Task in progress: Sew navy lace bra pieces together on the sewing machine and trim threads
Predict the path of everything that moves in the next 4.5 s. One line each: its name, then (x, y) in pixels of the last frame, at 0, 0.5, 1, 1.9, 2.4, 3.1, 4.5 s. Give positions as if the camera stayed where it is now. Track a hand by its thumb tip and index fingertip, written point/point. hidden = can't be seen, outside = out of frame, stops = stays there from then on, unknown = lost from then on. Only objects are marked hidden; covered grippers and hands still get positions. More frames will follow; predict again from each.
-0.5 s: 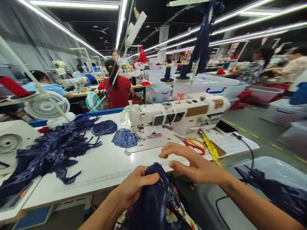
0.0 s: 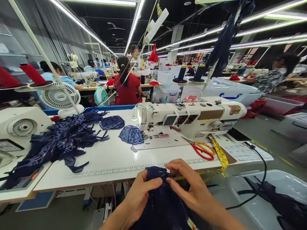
navy lace bra with joined cups: (158, 199) (157, 200) (153, 179) (148, 167) (149, 167) (152, 166) (154, 169)
pink thread snips: (161, 135) (161, 135) (163, 135) (160, 162) (160, 162) (161, 165) (162, 169)
left hand: (163, 178)/(163, 174) (154, 175)/(156, 177) (150, 160)/(150, 166) (150, 154)/(150, 159) (151, 155)/(151, 161) (153, 157)/(152, 164) (154, 159)/(153, 166)
right hand: (170, 177)/(167, 172) (159, 168)/(160, 173) (165, 140)/(161, 138) (157, 161)/(160, 162) (159, 159)/(162, 162) (160, 160)/(163, 164) (161, 162)/(165, 168)

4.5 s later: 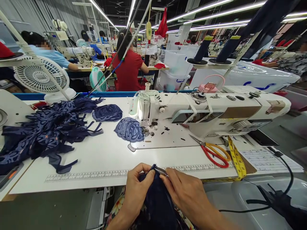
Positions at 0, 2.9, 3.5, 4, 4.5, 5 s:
navy lace bra with joined cups: (156, 201) hidden hidden (153, 186) (150, 184) (150, 161)
pink thread snips: (163, 172) (188, 152) stops

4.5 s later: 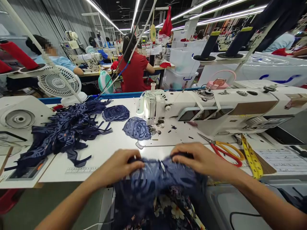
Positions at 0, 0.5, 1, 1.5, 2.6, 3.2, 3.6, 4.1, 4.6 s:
navy lace bra with joined cups: (158, 179) (158, 159) (157, 159) (158, 159) (165, 161) (166, 158) (165, 158) (160, 155) (157, 156)
pink thread snips: (195, 149) (195, 149) (195, 149) (195, 149) (197, 150) (174, 158) (172, 157) (192, 137) (192, 137)
left hand: (145, 163)/(140, 164) (162, 183)/(160, 164) (162, 182)/(160, 168) (163, 179)/(160, 165) (159, 152)/(160, 155) (161, 152)/(163, 153) (161, 153)/(163, 155) (153, 155)/(156, 146) (161, 172)/(162, 158)
right hand: (171, 158)/(169, 160) (163, 152)/(159, 153) (155, 147)/(156, 148) (164, 150)/(162, 148) (201, 149)/(197, 146) (180, 158)/(184, 166) (175, 154)/(180, 164) (171, 154)/(162, 150) (158, 146)/(159, 148)

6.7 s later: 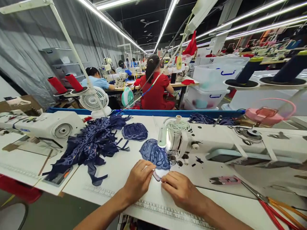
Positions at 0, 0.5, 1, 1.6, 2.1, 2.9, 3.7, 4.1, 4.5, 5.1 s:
navy lace bra cup piece: (155, 154) (153, 151) (154, 151) (153, 151) (152, 151) (152, 151) (152, 152) (152, 150) (152, 151) (150, 146)
left hand: (151, 172)/(159, 168) (165, 170)/(170, 168) (161, 164)/(165, 162) (165, 160)/(166, 168) (165, 165)/(164, 171) (163, 165)/(163, 170) (164, 168)/(169, 166) (161, 166)/(168, 166) (163, 168)/(168, 167) (159, 161)/(166, 162)
right hand: (168, 183)/(163, 189) (204, 170)/(196, 165) (200, 170)/(192, 168) (179, 169)/(171, 165) (180, 172)/(170, 169) (181, 170)/(171, 165) (181, 169)/(171, 163) (179, 171)/(170, 165) (185, 168)/(179, 171) (187, 168)/(188, 176)

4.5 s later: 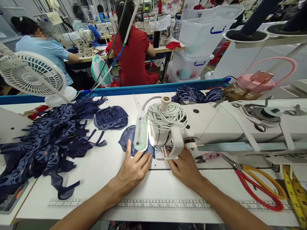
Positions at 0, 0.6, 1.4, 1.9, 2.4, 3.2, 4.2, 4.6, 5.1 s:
navy lace bra cup piece: (133, 141) (131, 135) (130, 133) (129, 132) (130, 134) (129, 138) (125, 177) (112, 184) (91, 216)
left hand: (147, 160)/(152, 157) (142, 152)/(150, 151) (141, 153)/(150, 150) (142, 152)/(150, 147) (142, 152)/(152, 149) (133, 153)/(140, 153) (124, 174)/(129, 174) (108, 174)/(110, 178) (89, 184)/(92, 189)
right hand: (171, 155)/(165, 158) (173, 154)/(174, 163) (173, 154)/(176, 162) (173, 155)/(173, 162) (178, 151)/(172, 156) (168, 153)/(165, 156) (131, 171)/(133, 174) (114, 171)/(116, 175) (114, 121)/(113, 121)

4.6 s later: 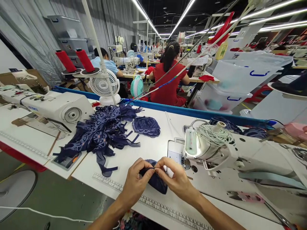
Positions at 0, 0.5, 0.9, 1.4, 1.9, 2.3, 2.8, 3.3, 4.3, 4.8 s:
navy lace bra cup piece: (154, 177) (137, 195) (135, 196) (140, 186) (158, 197) (166, 202) (165, 201) (161, 198) (166, 188) (166, 183)
navy lace bra cup piece: (146, 126) (144, 125) (144, 124) (137, 124) (165, 180) (166, 190) (165, 191) (159, 192) (169, 184) (169, 180)
left hand: (152, 168)/(151, 172) (137, 169)/(137, 175) (136, 172)/(135, 178) (134, 164)/(139, 166) (159, 173)/(161, 177) (175, 179)/(174, 183) (176, 180)/(174, 182) (161, 181)/(163, 184) (178, 164)/(178, 166) (178, 160)/(178, 162)
right hand: (157, 167)/(158, 171) (150, 129)/(149, 128) (146, 127)/(148, 125) (144, 131)/(141, 133) (181, 180)/(179, 181) (181, 182)/(178, 181) (180, 183)/(178, 184) (175, 190)/(173, 194) (188, 175)/(184, 173) (190, 176)/(185, 169)

